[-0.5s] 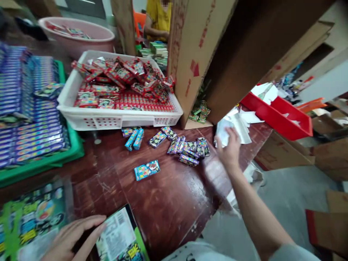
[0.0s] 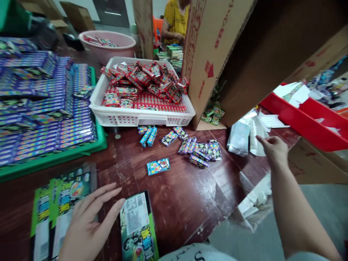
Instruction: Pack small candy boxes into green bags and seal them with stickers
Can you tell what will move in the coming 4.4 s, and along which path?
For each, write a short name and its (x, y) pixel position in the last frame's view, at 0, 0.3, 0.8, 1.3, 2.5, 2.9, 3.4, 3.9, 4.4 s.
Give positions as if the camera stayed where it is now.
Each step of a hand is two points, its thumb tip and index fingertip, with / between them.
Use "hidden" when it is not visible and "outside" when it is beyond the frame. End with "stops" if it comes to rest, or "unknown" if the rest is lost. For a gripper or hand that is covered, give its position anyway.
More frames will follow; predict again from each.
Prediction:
white sticker sheet: (258, 136) (259, 135) (245, 149) (110, 197) (52, 216) (73, 201) (86, 194) (93, 196) (93, 190)
left hand: (122, 203)/(121, 192) (139, 199)/(140, 187) (156, 205)/(151, 182) (128, 209)/(114, 168) (70, 199)/(77, 197) (77, 184)/(76, 178) (71, 172)/(78, 177) (71, 173)/(79, 180) (71, 171)/(78, 176)
right hand: (256, 136)/(261, 141) (258, 138)/(260, 138) (252, 142)/(251, 147) (148, 173)/(152, 162) (109, 189)/(112, 178) (105, 172)/(113, 166) (105, 160)/(115, 159) (114, 152)/(119, 157) (113, 151)/(117, 147)

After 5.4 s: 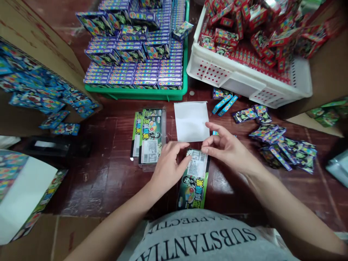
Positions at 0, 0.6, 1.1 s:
left hand: (191, 157)/(192, 146) (194, 161)/(196, 152) (187, 162)/(185, 154)
right hand: (204, 149)/(205, 124) (198, 157)/(199, 126) (196, 160)/(195, 135)

